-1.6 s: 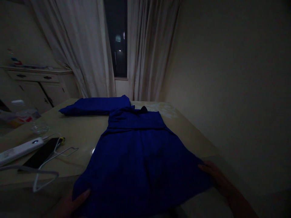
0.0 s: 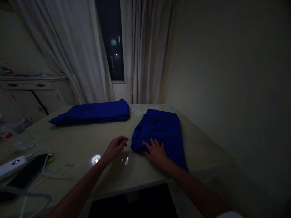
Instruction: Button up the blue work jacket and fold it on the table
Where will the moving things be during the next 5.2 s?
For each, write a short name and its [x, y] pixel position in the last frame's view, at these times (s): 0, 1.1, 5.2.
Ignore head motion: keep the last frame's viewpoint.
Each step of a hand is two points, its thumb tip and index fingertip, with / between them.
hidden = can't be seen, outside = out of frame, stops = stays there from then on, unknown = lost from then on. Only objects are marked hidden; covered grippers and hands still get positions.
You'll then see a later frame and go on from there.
blue work jacket: [160, 137] [174, 123] [172, 108]
blue work jacket with neon stripes: [93, 111] [93, 111] [142, 151]
left hand: [128, 140]/[129, 141] [127, 127]/[124, 123] [109, 166]/[111, 152]
right hand: [143, 152]/[143, 141] [159, 119]/[163, 116] [151, 114]/[149, 115]

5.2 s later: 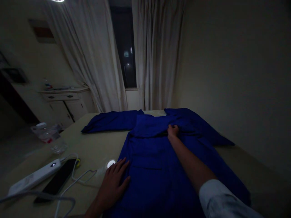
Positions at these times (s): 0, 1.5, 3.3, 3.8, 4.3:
blue work jacket with neon stripes: [159, 162] [167, 161] [160, 162] [164, 158] [164, 158]
right hand: [168, 122]/[166, 122] [230, 138]/[231, 136] [215, 139]/[214, 137] stops

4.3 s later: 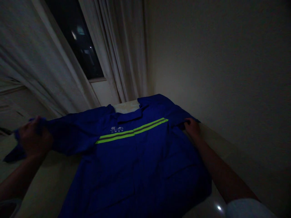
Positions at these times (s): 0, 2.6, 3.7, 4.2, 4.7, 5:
left hand: [67, 133]/[64, 125] [119, 102]/[118, 103] [130, 132]/[138, 125] [132, 142]/[138, 141] unknown
right hand: [185, 122]/[184, 119] [185, 122]/[184, 120] [146, 154]/[148, 147] [150, 161]/[145, 157] [138, 144]/[143, 142] [143, 141]/[142, 144]

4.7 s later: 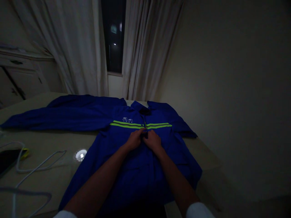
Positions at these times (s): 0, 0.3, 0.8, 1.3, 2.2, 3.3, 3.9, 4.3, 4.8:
right hand: [144, 136]/[147, 137] [148, 136]/[147, 138] [145, 136]/[147, 137] [145, 136]/[146, 137] [147, 136]/[147, 137] [146, 137]/[145, 138] [149, 135]/[148, 136] [150, 136]/[150, 132] [151, 148]/[150, 147]

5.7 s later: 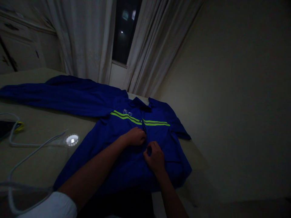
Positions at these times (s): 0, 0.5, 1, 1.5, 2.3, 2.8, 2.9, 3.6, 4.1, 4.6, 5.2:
left hand: [143, 139]/[143, 143] [150, 139]/[146, 143] [149, 139]/[146, 143] [141, 148]/[144, 147] [147, 146]/[140, 145] [147, 146]/[141, 145] [147, 146]/[141, 145] [144, 146]/[141, 146] [144, 147]/[141, 146] stops

